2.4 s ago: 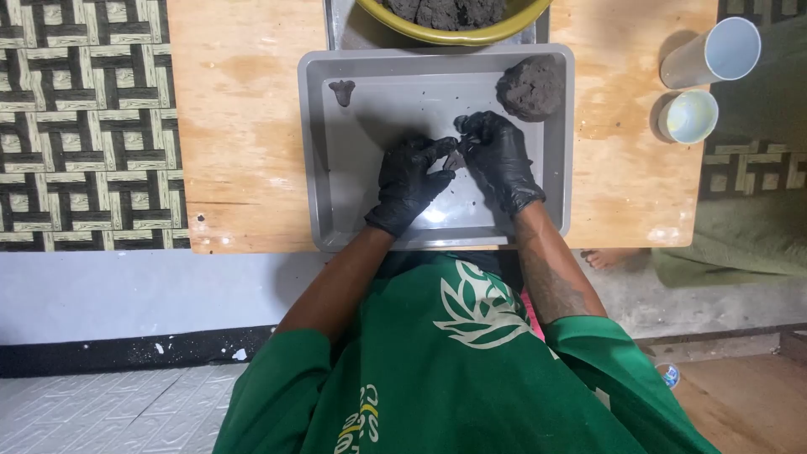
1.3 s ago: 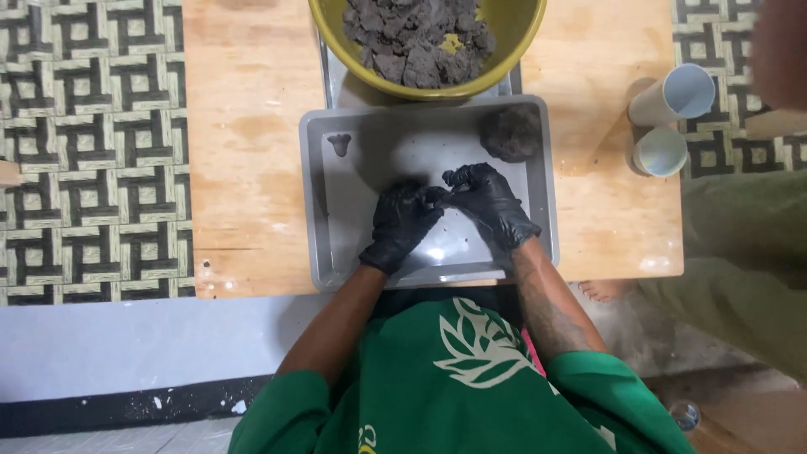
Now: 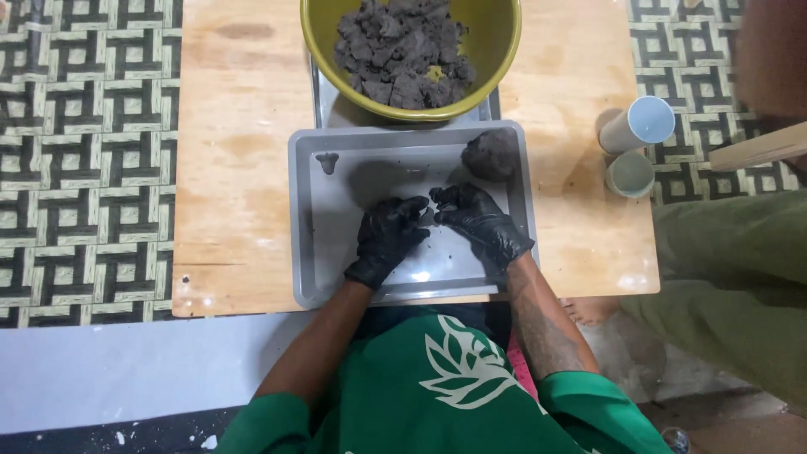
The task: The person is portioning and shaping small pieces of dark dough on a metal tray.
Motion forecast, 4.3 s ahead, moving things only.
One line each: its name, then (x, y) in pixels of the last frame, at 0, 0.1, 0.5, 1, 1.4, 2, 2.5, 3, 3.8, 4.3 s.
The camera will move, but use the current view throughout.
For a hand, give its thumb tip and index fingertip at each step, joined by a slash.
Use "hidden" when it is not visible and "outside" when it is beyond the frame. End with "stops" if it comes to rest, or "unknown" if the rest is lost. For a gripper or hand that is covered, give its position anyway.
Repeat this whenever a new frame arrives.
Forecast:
left hand: (421, 222)/(421, 198) (424, 221)/(422, 203) (427, 218)/(415, 219) (427, 223)/(411, 217) (429, 219)/(413, 214) (430, 213)/(419, 212) (404, 219)/(415, 198) (404, 220)/(413, 197) (419, 223)/(422, 206) (425, 212)/(414, 212)
right hand: (429, 220)/(434, 196) (426, 223)/(432, 201) (426, 220)/(431, 206) stops

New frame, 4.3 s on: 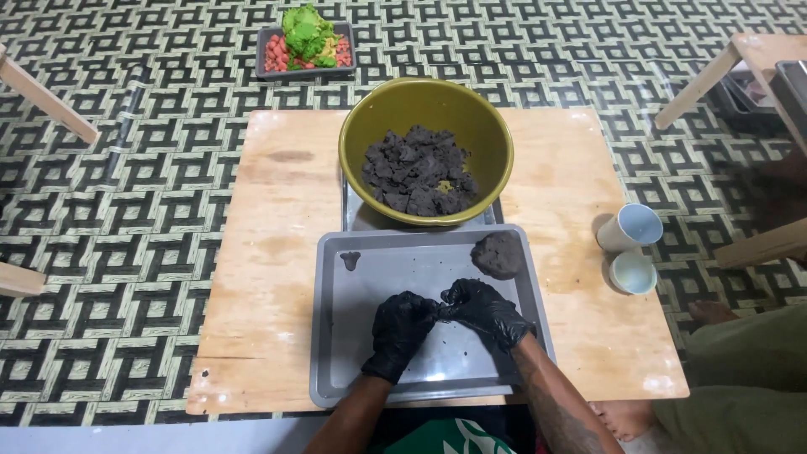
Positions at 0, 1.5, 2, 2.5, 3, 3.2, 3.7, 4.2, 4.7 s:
left hand: (439, 309)/(429, 309) (422, 309)/(431, 299) (417, 306)/(427, 293) (438, 310)/(432, 298) (443, 315)/(434, 306) (439, 313)/(434, 305) (434, 322)/(432, 306) (426, 314)/(428, 308) (422, 308)/(427, 302)
right hand: (436, 315)/(449, 305) (430, 310)/(453, 308) (423, 315)/(445, 298) (425, 305)/(443, 288) (430, 307)/(446, 288) (433, 299)/(446, 279) (439, 302)/(449, 303) (430, 312)/(449, 306) (430, 319)/(453, 306)

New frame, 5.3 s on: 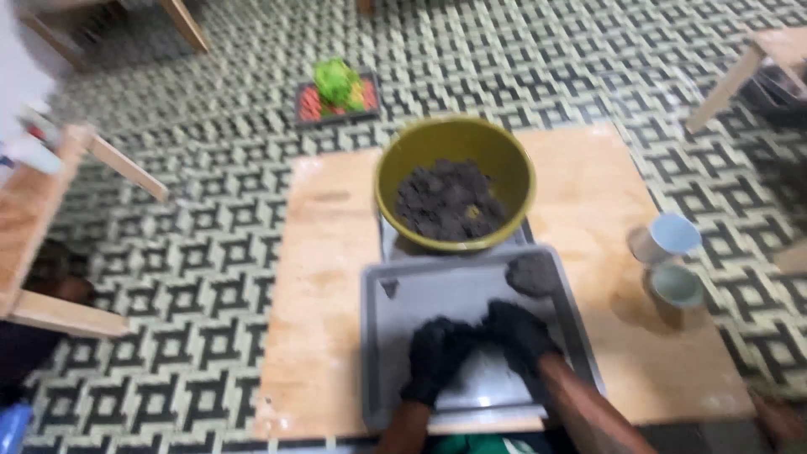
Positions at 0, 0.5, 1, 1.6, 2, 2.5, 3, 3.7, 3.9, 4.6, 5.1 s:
left hand: (474, 338)/(472, 338) (467, 340)/(461, 335) (464, 336)/(460, 332) (450, 332)/(456, 333) (456, 338)/(461, 328) (453, 332)/(459, 327) (453, 332)/(458, 326) (450, 339)/(459, 326) stops
right hand: (483, 327)/(491, 304) (466, 325)/(485, 317) (461, 338)/(482, 330) (453, 336)/(477, 329) (457, 324)/(482, 330) (460, 320)/(484, 331) (467, 324)/(484, 330) (465, 327)/(487, 331) (460, 334)/(482, 331) (462, 338)/(484, 325) (471, 345)/(487, 328)

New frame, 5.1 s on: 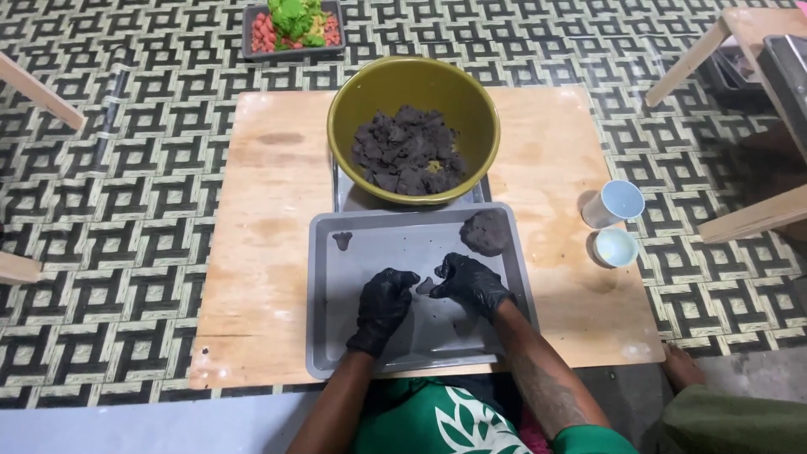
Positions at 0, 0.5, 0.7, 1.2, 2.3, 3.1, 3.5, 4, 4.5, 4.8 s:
left hand: (405, 291)/(416, 277) (405, 293)/(417, 279) (409, 288)/(418, 274) (410, 289)/(418, 277) (418, 287)/(412, 280) (404, 291)/(414, 273) (419, 289)/(416, 282) (431, 299)/(425, 272) (429, 294)/(426, 280) (410, 290)/(411, 287)
right hand: (427, 295)/(443, 279) (424, 286)/(444, 280) (422, 272)/(434, 273) (420, 280)/(444, 279) (404, 285)/(432, 275) (424, 276)/(441, 273) (417, 289)/(440, 278) (429, 312)/(441, 280) (431, 312)/(443, 283) (436, 314)/(443, 284)

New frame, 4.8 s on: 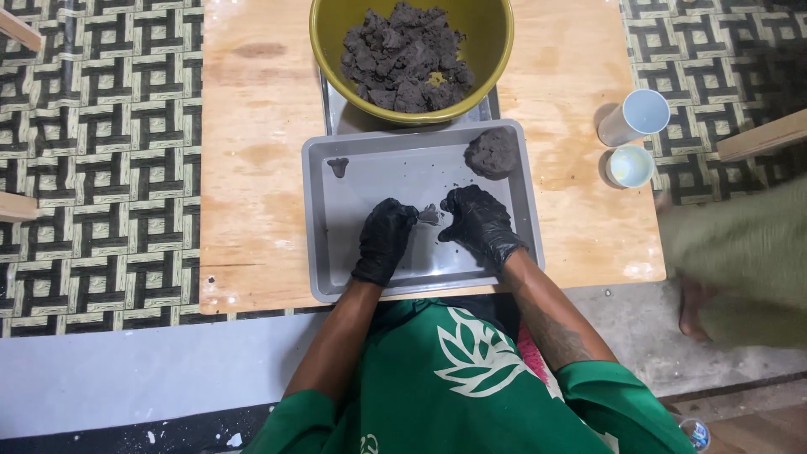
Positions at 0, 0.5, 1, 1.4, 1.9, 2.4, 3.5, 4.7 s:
small metal cookie cutter: (429, 216) (428, 215) (429, 214) (430, 213) (424, 207) (421, 199) (423, 199) (416, 205)
small bell-shaped dark dough piece: (429, 214) (428, 214) (430, 213) (430, 211) (425, 206) (423, 199) (424, 202) (416, 208)
left hand: (412, 217)/(413, 214) (426, 218)/(424, 206) (423, 216)/(414, 206) (423, 218)/(415, 209) (419, 210)/(411, 202) (418, 204)/(420, 197) (439, 221)/(419, 180) (432, 213)/(416, 200)
right hand: (439, 240)/(446, 210) (429, 229)/(419, 193) (432, 219)/(425, 199) (435, 224)/(423, 198) (429, 216)/(428, 189) (408, 197)/(414, 190) (413, 196)/(417, 172) (412, 206)/(420, 193)

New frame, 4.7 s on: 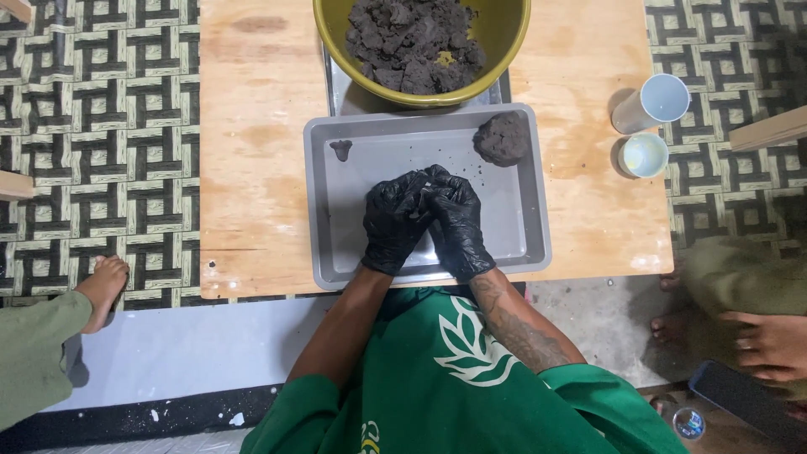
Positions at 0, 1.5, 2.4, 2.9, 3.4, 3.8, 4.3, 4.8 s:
small metal cookie cutter: (425, 190) (427, 191) (427, 191) hidden hidden hidden (397, 190) (404, 193)
small bell-shaped dark dough piece: (425, 194) hidden hidden hidden hidden hidden (442, 188) (414, 160)
left hand: (441, 199)/(425, 185) (437, 196)/(424, 189) (444, 201)/(430, 184) (441, 199)/(428, 181) (440, 195)/(428, 175) (438, 192)/(426, 172) (413, 188)/(392, 170) (431, 207)/(415, 183)
right hand: (421, 192)/(430, 178) (422, 192)/(436, 181) (427, 193)/(438, 184) (426, 190)/(434, 184) (425, 190)/(432, 185) (427, 188)/(430, 186) (459, 173)/(446, 167) (410, 161)/(418, 143)

